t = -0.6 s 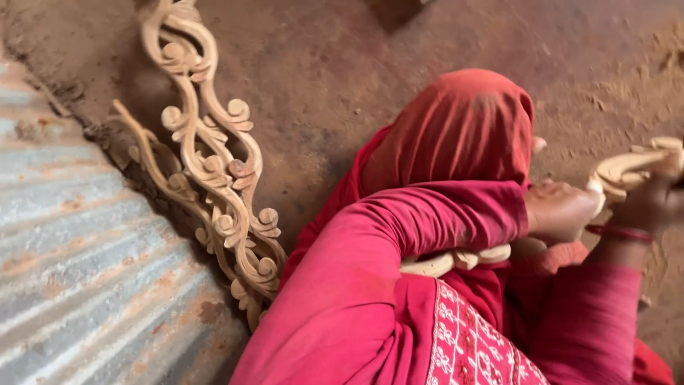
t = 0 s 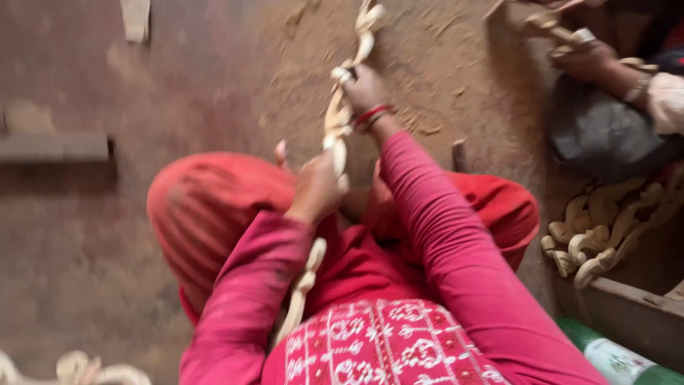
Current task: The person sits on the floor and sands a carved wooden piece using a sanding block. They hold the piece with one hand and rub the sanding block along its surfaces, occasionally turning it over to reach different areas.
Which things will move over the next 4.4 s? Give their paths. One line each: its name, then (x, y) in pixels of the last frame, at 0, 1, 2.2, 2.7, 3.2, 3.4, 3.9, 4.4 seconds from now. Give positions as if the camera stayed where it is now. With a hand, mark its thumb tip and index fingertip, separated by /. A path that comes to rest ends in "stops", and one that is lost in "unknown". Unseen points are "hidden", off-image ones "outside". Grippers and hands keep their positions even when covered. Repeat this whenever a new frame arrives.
long carved wooden piece: (336, 155) (337, 150) (340, 128) (345, 103) (366, 68) (367, 77) (336, 136) (327, 140)
small sanding block: (348, 81) (348, 115) (369, 136) (356, 115) (362, 113) (364, 112) (370, 109) (353, 94)
left hand: (340, 171)/(335, 155) (344, 173)/(338, 158) (332, 159)/(328, 129) (339, 160)/(338, 133) unknown
right hand: (341, 70)/(346, 70) (345, 83)/(351, 92) (357, 109)/(359, 114) (350, 107)/(356, 109) (343, 106)/(345, 104) (340, 114)/(342, 111) (361, 112)/(365, 112) (354, 83)/(355, 89)

